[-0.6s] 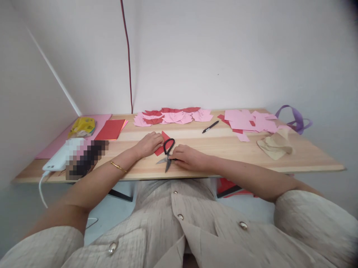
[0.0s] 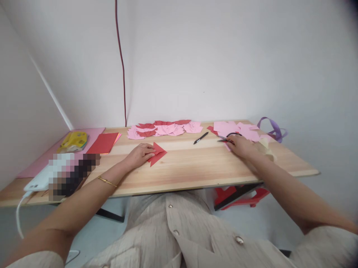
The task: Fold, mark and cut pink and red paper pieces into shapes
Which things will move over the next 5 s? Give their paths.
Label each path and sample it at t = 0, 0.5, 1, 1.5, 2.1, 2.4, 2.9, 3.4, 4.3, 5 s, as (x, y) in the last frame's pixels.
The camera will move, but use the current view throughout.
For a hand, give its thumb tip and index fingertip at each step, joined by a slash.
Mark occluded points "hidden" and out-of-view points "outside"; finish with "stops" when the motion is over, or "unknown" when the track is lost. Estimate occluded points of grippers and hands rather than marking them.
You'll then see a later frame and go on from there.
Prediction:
black-handled scissors: (203, 152) (230, 141) stops
folded red paper triangle: (157, 155) (162, 151) (158, 154) (160, 154) (148, 185) (154, 154) (158, 140) (159, 143) stops
red paper strip: (159, 147) (174, 139) (215, 130) stops
left hand: (155, 154)/(157, 152) (169, 140)/(170, 144) (158, 154)/(161, 145) (159, 146)/(158, 140) (153, 136)/(153, 140) (149, 132)/(155, 138) (156, 137)/(155, 141) (157, 140)/(156, 141) (160, 141)/(161, 141) (161, 143)/(162, 142)

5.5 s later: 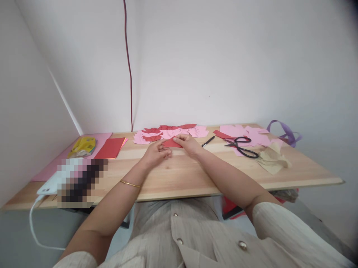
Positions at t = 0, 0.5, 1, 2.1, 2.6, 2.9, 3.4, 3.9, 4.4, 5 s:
left hand: (173, 151)/(170, 141) (170, 146)/(169, 143) (170, 146)/(169, 143) (169, 144)/(167, 147) (164, 145)/(165, 147) stops

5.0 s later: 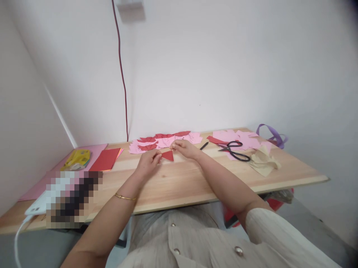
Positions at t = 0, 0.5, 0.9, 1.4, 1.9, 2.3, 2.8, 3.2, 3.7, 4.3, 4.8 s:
folded red paper triangle: (168, 156) (167, 154) (168, 153) (168, 151) (168, 154) (162, 158) (158, 154) (171, 154) (162, 148) stops
left hand: (160, 154)/(161, 158) (160, 154)/(162, 157) (162, 154)/(162, 156) (163, 153)/(161, 154) (161, 154)/(162, 153) (162, 152)/(159, 156) (157, 148)/(154, 152) (168, 158)/(165, 159) (165, 154)/(161, 157) (168, 156)/(166, 157) (169, 155)/(167, 156)
right hand: (173, 145)/(173, 148) (171, 150)/(171, 150) (169, 151)/(176, 154) (172, 151)/(177, 155) (172, 153)/(178, 156) (169, 156)/(173, 160) (173, 143)/(176, 150) (169, 145)/(171, 150) (167, 149)/(169, 151) (167, 150)/(172, 153) (165, 151)/(169, 155)

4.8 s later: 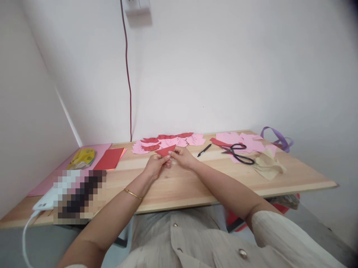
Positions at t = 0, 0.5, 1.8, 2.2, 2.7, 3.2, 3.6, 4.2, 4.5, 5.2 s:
left hand: (171, 156)/(170, 157) (166, 152)/(163, 156) (169, 154)/(165, 155) (169, 154)/(165, 155) (170, 154)/(167, 155) (159, 148)/(158, 150) (168, 155)/(166, 155) (168, 153)/(165, 152) (163, 149)/(160, 151) (155, 145)/(156, 146)

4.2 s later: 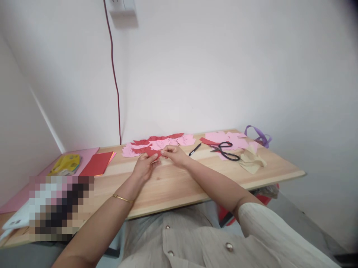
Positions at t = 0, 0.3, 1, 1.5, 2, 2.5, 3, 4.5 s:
left hand: (159, 155)/(156, 153) (153, 151)/(151, 153) (145, 147)/(147, 148) (157, 158)/(154, 154) (153, 152)/(148, 153) (150, 151)/(147, 151) (153, 152)/(151, 151) (159, 156)/(156, 158)
right hand: (161, 152)/(164, 155) (161, 153)/(163, 156) (164, 151)/(164, 154) (163, 151)/(160, 149) (162, 155)/(162, 156) stops

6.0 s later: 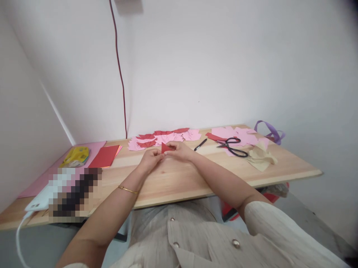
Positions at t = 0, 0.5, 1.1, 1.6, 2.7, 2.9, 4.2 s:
left hand: (166, 154)/(162, 157) (165, 154)/(163, 158) (166, 155)/(165, 158) (163, 151)/(159, 152) (165, 152)/(164, 150) (164, 151)/(162, 149) (162, 150)/(160, 143)

